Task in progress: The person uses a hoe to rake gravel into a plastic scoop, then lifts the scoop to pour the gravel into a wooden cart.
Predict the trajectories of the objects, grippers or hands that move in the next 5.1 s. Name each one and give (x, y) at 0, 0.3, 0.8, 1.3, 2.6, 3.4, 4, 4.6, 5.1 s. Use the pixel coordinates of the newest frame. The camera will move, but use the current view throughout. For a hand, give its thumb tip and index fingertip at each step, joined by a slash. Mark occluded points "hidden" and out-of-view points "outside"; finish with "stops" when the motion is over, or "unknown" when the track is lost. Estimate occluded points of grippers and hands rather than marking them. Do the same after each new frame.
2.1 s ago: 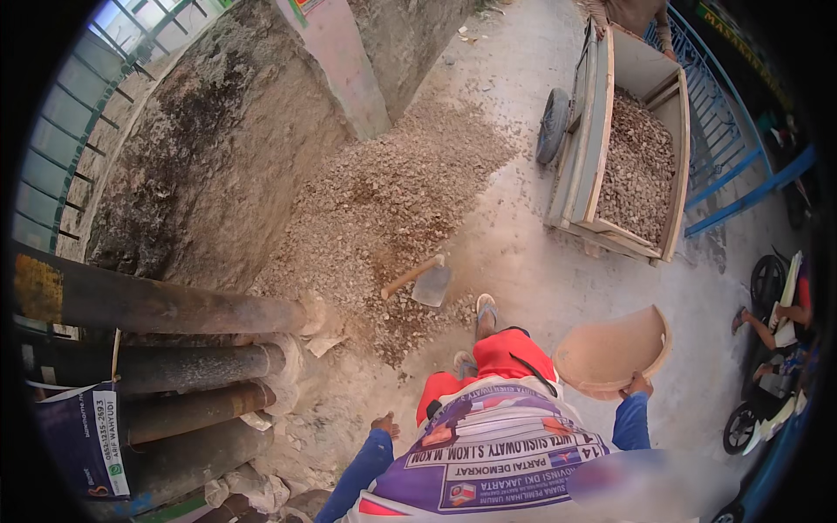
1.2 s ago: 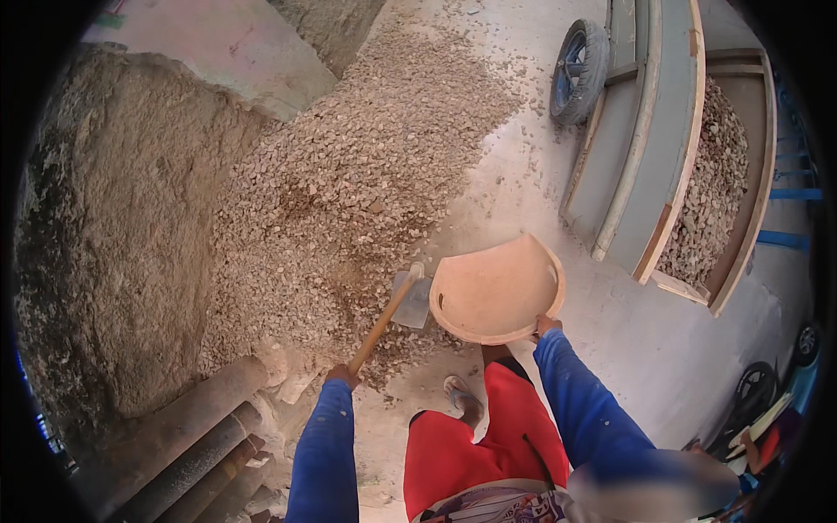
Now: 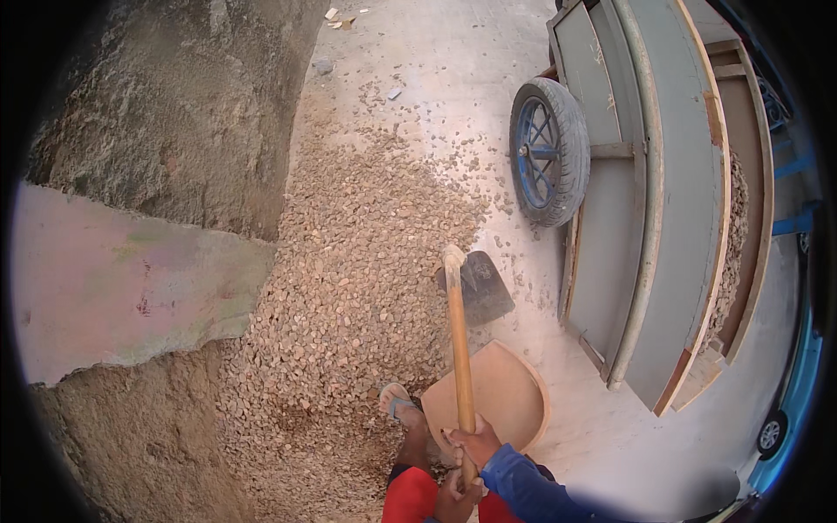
wooden-handled hoe: (459, 327) (452, 186) (429, 226) (440, 199) (463, 284) (402, 274) (457, 331) (391, 275) (432, 366)
left hand: (467, 482)/(460, 476) (458, 428)/(457, 429) (444, 404)/(447, 406) (456, 482)/(459, 483) (463, 429)/(458, 420) (425, 382)/(420, 379) (486, 457)/(477, 449) (410, 371)/(406, 363) (470, 462)/(461, 455)
right hand: (449, 432)/(455, 419) (473, 248)/(486, 237) (446, 295)/(459, 288) (470, 270)/(482, 261) (458, 279)/(466, 273) (409, 301)/(425, 289) (461, 383)/(471, 368) (402, 295)/(417, 286) (436, 391)/(452, 376)

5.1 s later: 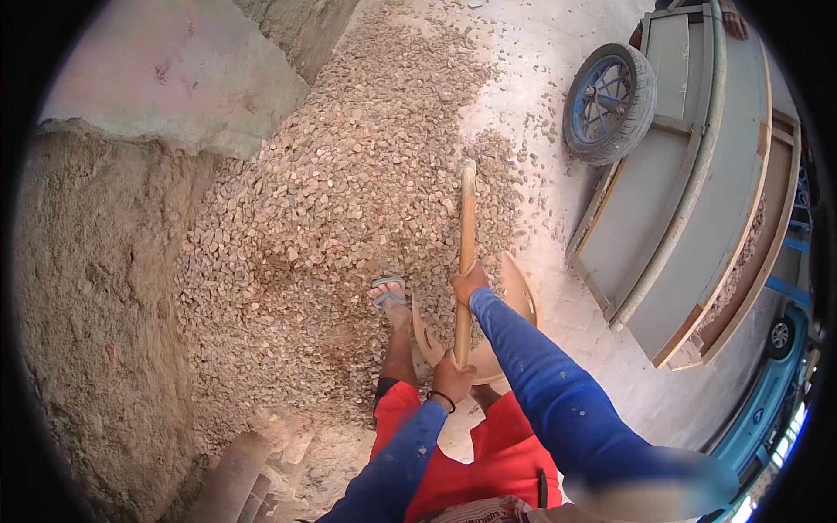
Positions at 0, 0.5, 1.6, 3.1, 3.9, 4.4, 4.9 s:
wooden-handled hoe: (467, 242) (519, 245) (503, 343) (491, 289) (508, 182) (494, 164) (494, 164)
left hand: (472, 366)/(462, 357) (473, 379)/(461, 368) (460, 472)/(449, 460) (490, 402)/(476, 389) outside (333, 374)/(362, 364) (410, 325)/(422, 333)
right hand: (452, 277)/(470, 267) (493, 283)/(498, 288) (483, 372)/(483, 378) (477, 318)/(486, 310) (521, 198)/(518, 197) (569, 175)/(560, 180) (539, 296)/(541, 302)

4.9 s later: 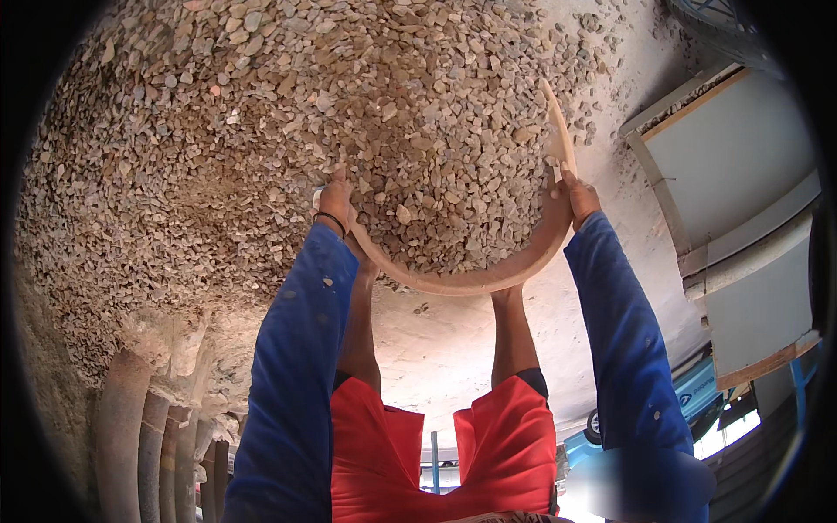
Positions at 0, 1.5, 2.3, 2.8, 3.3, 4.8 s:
peach plastic scoop: (455, 194) (452, 456) (683, 500) (751, 431) hidden hidden
left hand: (334, 166)/(353, 181) (331, 515)/(344, 505) outside unknown
right hand: (564, 169)/(559, 178) (580, 432)/(568, 425) (686, 486)/(672, 483) (730, 432)/(723, 432) unknown

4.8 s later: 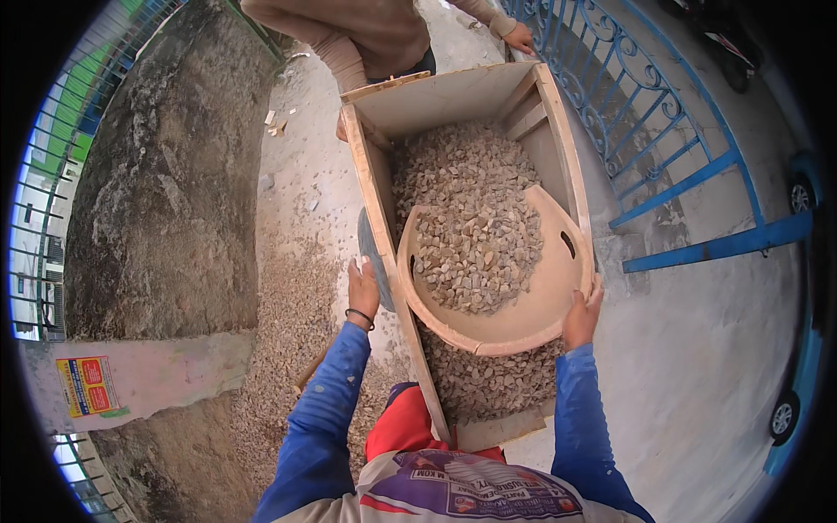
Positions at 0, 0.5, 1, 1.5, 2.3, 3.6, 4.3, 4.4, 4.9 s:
peach plastic scoop: (493, 269) (488, 265) (442, 166) (546, 339) (362, 510) (291, 484) (293, 465) (296, 464) (306, 473)
left hand: (365, 258)/(355, 258) (410, 283)/(411, 283) (416, 281)/(410, 274) (392, 347)/(388, 339) (314, 504)/(339, 496) (286, 512)/(288, 506) (287, 486)/(290, 480) (291, 488)/(295, 482) (306, 490)/(310, 485)
right hand: (579, 290)/(595, 276) (492, 350)/(514, 336) (448, 105)/(491, 108) (645, 410)/(664, 414) outside (461, 429)/(467, 429) (483, 473)/(489, 472) (490, 458)/(496, 459) (425, 425)/(432, 423)

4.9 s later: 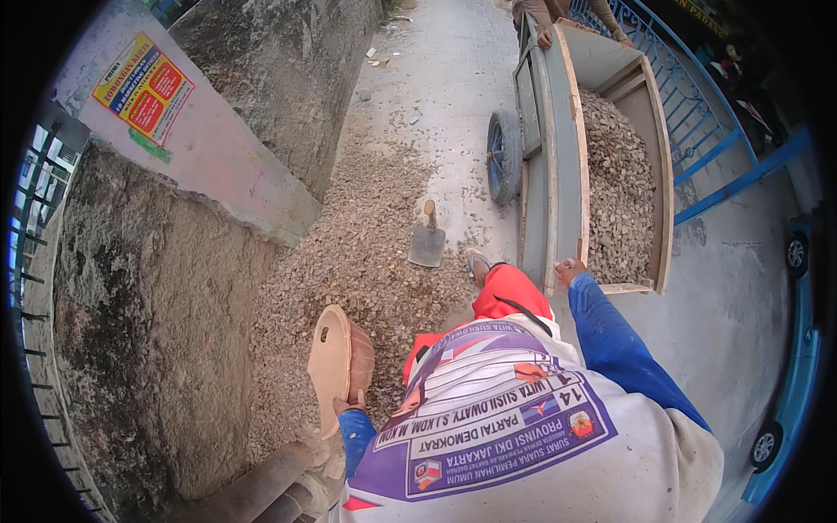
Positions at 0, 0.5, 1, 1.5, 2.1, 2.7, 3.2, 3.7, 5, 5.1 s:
wooden-handled hoe: (429, 229) (429, 229) (429, 229) (429, 229) (429, 229) (423, 250) (411, 207) (405, 269) (406, 208) (404, 209)
peach plastic scoop: (340, 366) (336, 360) (419, 324) (493, 359) (475, 326) (468, 328) stops
left hand: (336, 388)/(340, 385) (331, 385)/(336, 379) (410, 365)/(413, 362) (466, 400)/(461, 400) (427, 306)/(423, 310) (427, 302)/(417, 292) (404, 280)/(400, 279) (411, 327)/(405, 327) (387, 253)/(383, 252) (387, 257)/(383, 257)
right hand: (552, 263)/(556, 265) (583, 294)/(584, 296) (518, 287)/(525, 297) (526, 369)/(535, 360) (502, 359)/(511, 360) (445, 274)/(440, 285) (388, 221)/(396, 219) (391, 275)/(395, 277) (383, 217)/(390, 216) (383, 220)/(391, 219)

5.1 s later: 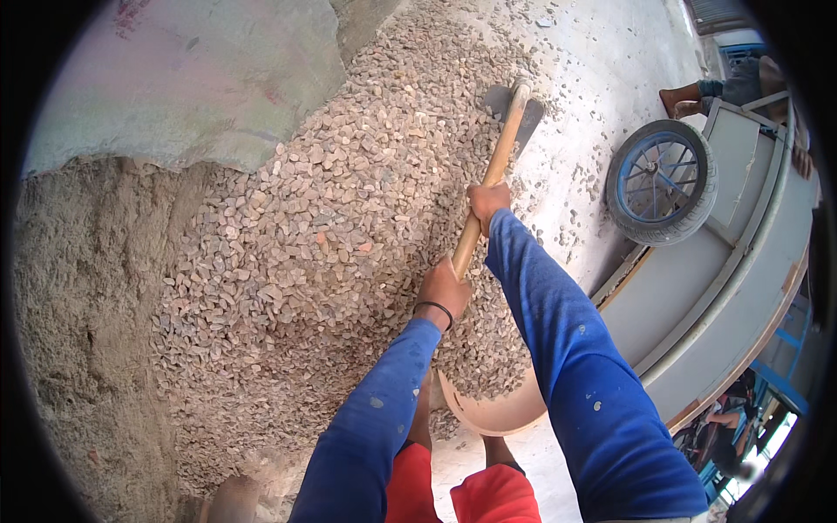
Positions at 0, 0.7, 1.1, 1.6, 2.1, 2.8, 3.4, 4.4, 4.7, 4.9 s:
wooden-handled hoe: (498, 165) (488, 318) (550, 333) (574, 199) (540, 295) (550, 275) (490, 233) (534, 354) (531, 193) (500, 199)
left hand: (468, 280)/(455, 268) (502, 460)/(486, 450) (521, 480)/(508, 472) (567, 305)/(553, 295) (537, 425)/(521, 414) (522, 419)/(510, 407) (476, 377)/(459, 365) (521, 484)/(510, 474) (500, 339)/(492, 325) (476, 337)/(465, 327)
right hand: (476, 187)/(488, 188) (486, 383)/(490, 378) (531, 410)/(534, 406) (573, 196)/(579, 196) (535, 308)/(547, 302) (542, 323)/(555, 311) (471, 267)/(494, 253) (527, 416)/(542, 399) (509, 236)/(525, 228) (476, 236)/(497, 226)

